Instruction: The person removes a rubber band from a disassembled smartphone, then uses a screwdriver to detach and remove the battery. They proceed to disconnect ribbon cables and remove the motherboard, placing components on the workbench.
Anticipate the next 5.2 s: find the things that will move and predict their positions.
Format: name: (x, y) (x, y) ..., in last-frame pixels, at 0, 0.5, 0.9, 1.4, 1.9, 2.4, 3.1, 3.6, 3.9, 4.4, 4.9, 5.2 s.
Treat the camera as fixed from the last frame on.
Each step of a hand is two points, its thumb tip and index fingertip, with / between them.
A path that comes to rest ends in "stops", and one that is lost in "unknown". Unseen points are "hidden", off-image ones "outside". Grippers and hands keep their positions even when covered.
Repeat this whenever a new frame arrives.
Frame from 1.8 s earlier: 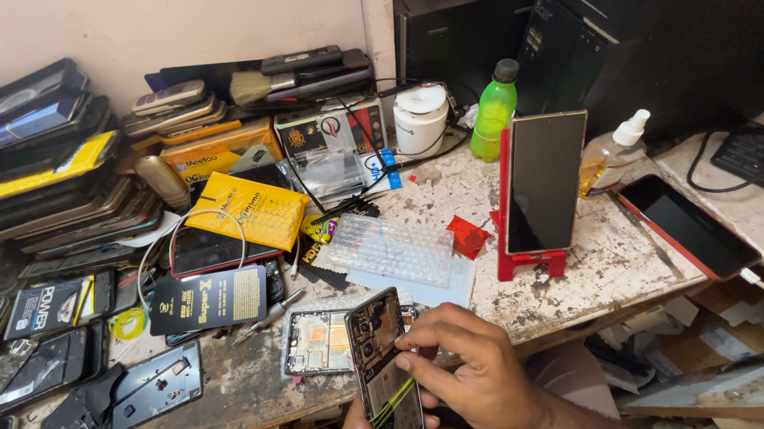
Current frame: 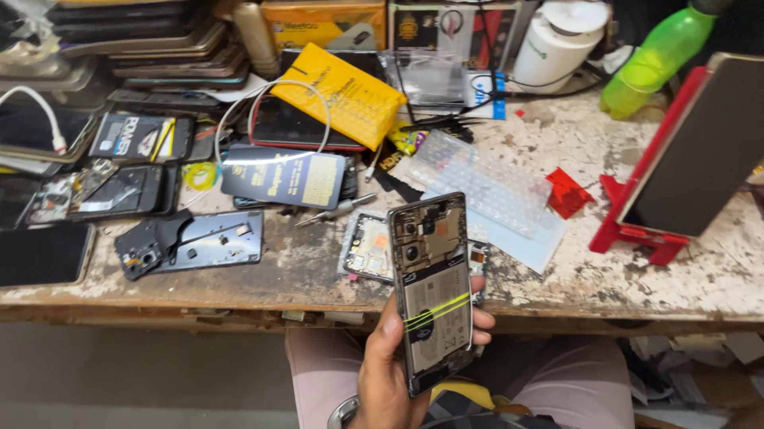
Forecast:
opened smartphone with exposed battery: (433, 293) (431, 299) (432, 295) (427, 282) (435, 297) (456, 313) (457, 314) (446, 302) (439, 300) (446, 300) (442, 294) (447, 298)
neon yellow-green rubber band: (437, 311) (437, 318) (434, 311) (429, 299) (428, 315) (451, 331) (455, 332) (442, 320) (439, 319) (439, 314) (432, 305) (437, 313)
left hand: (394, 310)/(447, 270) (390, 314)/(435, 267) (387, 306)/(447, 272) (386, 298)/(446, 263) (394, 313)/(429, 276) (427, 331)/(453, 288) (427, 331)/(463, 297) (400, 307)/(435, 276) (399, 310)/(420, 279) (390, 294)/(447, 271) (379, 296)/(444, 268) (393, 304)/(448, 271)

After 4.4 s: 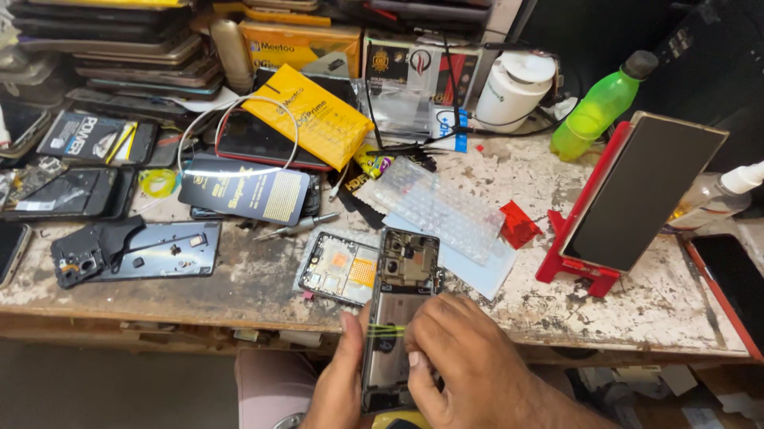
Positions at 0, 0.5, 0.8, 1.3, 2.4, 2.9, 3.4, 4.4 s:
opened smartphone with exposed battery: (396, 319) (392, 313) (396, 317) (414, 329) (351, 360) (355, 360) (359, 355) (352, 349)
neon yellow-green rubber band: (387, 330) (380, 322) (385, 330) hidden (363, 386) (364, 393) (367, 377) (358, 368)
left hand: (342, 312)/(399, 292) (330, 313)/(396, 289) (343, 321)/(399, 291) (393, 341)/(417, 310) (312, 322)/(392, 330) (306, 342)/(389, 318) (315, 321)/(393, 317) (307, 315)/(386, 310)
right hand: (418, 358)/(418, 344) (414, 342)/(403, 307) (413, 350)/(411, 332) (408, 424)/(421, 398) (432, 424)/(443, 421) (422, 389)/(427, 364) (423, 392)/(420, 368) (430, 356)/(431, 343)

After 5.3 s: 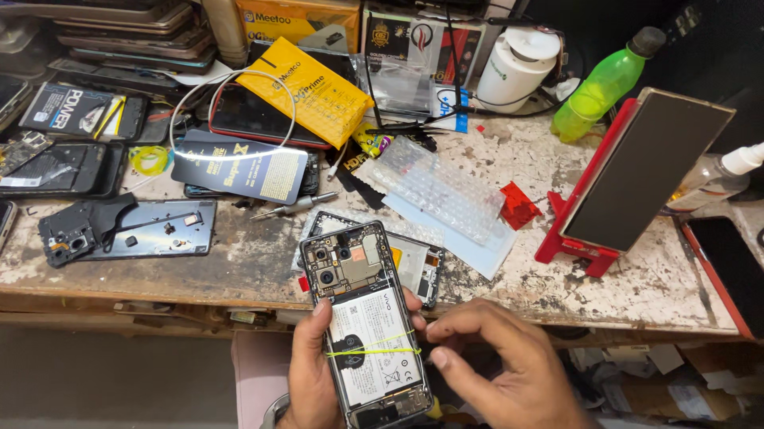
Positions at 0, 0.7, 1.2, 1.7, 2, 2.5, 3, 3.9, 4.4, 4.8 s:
opened smartphone with exposed battery: (365, 327) (379, 318) (393, 315) (397, 316) (386, 316) (372, 317) (363, 312) (379, 334) (378, 327) (379, 327)
neon yellow-green rubber band: (372, 352) (375, 353) (388, 346) (399, 367) (403, 334) (396, 338) (394, 335) (390, 371) (395, 364) (394, 363)
left hand: (321, 297)/(404, 296) (323, 306)/(413, 295) (360, 293)/(422, 294) (369, 290)/(430, 298) (360, 281)/(414, 288) (332, 279)/(404, 284) (325, 286)/(396, 282) (320, 299)/(413, 295) (334, 307)/(401, 283) (338, 306)/(397, 282)
right hand: (442, 356)/(439, 334) (406, 375)/(395, 335) (413, 370)/(400, 334) (419, 379)/(418, 365) (397, 428)/(405, 412) outside outside (452, 350)/(437, 332) (433, 369)/(424, 342) (436, 362)/(422, 340)

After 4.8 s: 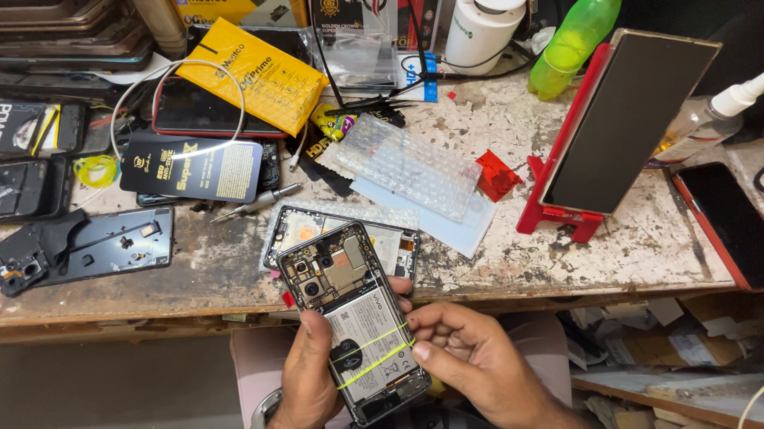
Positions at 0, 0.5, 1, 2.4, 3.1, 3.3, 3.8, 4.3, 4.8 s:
opened smartphone with exposed battery: (355, 324) (360, 324) (373, 331) (382, 332) (381, 333) (381, 333) (384, 335) (374, 333) (344, 318)
neon yellow-green rubber band: (374, 360) (378, 359) (391, 364) (402, 365) (402, 362) (403, 361) (404, 363) (396, 368) (365, 346)
thin white antenna cable: hidden hidden hidden hidden hidden hidden hidden (409, 370) (372, 359)
left hand: (306, 309)/(372, 273) (317, 324)/(377, 280) (344, 340)/(375, 302) (367, 348)/(394, 306) (373, 356)/(387, 301) (381, 359)/(397, 302) (379, 357)/(394, 301) (352, 336)/(388, 295) (295, 304)/(351, 260)
right hand: (420, 351)/(406, 329) (412, 334)/(418, 304) (409, 295)/(416, 279) (416, 290)/(427, 277) (405, 302)/(412, 290) (403, 303)/(408, 292) (405, 304)/(414, 296) (426, 298)/(425, 286) (429, 342)/(425, 320)

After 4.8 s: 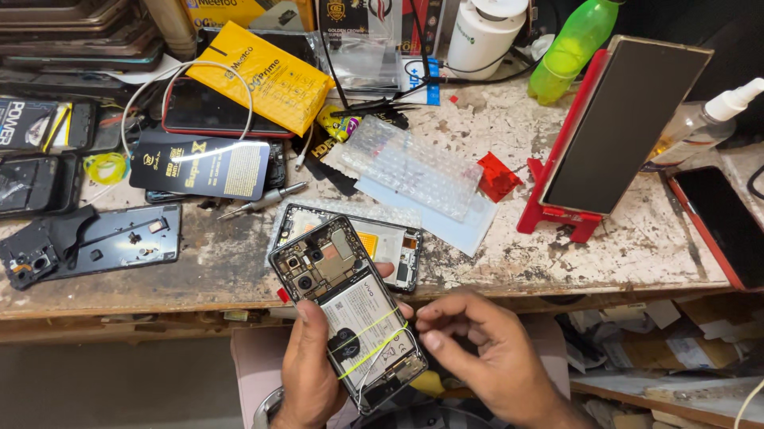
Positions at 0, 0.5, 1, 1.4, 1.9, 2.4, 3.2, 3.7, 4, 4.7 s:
opened smartphone with exposed battery: (349, 315) (348, 312) (354, 316) (347, 316) (355, 320) (354, 318) (364, 321) (346, 316) (345, 319) (340, 308)
neon yellow-green rubber band: (369, 342) (380, 343) (383, 345) (377, 343) (381, 352) (382, 345) (387, 357) (368, 343) (364, 348) (369, 334)
thin white antenna cable: (376, 355) (387, 351) (396, 338) (399, 336) (394, 345) (429, 329) (459, 364) (461, 308) (426, 317) (421, 305)
left hand: (302, 300)/(355, 258) (320, 324)/(359, 265) (325, 330)/(356, 267) (314, 325)/(354, 267) (332, 329)/(366, 276) (325, 323)/(358, 270) (342, 326)/(374, 282) (298, 305)/(350, 261) (281, 301)/(350, 256) (275, 322)/(347, 253)
right hand: (431, 339)/(428, 318) (412, 333)/(416, 317) (418, 323)/(422, 321) (432, 329)/(431, 324) (407, 349)/(402, 333) (440, 313)/(436, 302) (403, 333)/(408, 317) (450, 302)/(466, 263) (476, 305)/(541, 258) (425, 367)/(412, 305)

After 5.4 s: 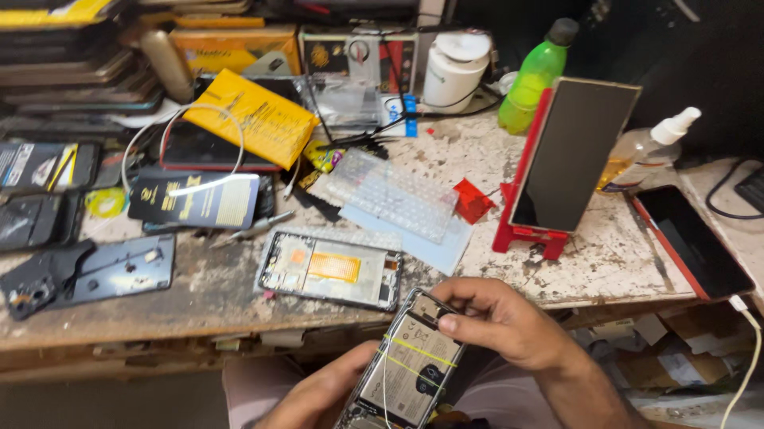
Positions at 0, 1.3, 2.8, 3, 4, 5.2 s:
opened smartphone with exposed battery: (403, 367) (395, 361) (393, 353) (394, 354) (392, 363) (406, 387)
neon yellow-green rubber band: (418, 360) (391, 348) (391, 345) (390, 349) (388, 304) (415, 336)
thin white antenna cable: (386, 384) (401, 365) (393, 368) (384, 368) (406, 365) (376, 402)
left hand: (336, 374)/(399, 356) (395, 393)/(407, 327) (390, 373)/(372, 314) (389, 375)/(377, 314) (383, 383)/(386, 329) (384, 422)/(395, 341)
right hand: (445, 321)/(424, 314) (418, 359)/(415, 344) (420, 360)/(399, 353) (416, 370)/(395, 360) (419, 329)/(377, 296) (466, 324)/(460, 335)

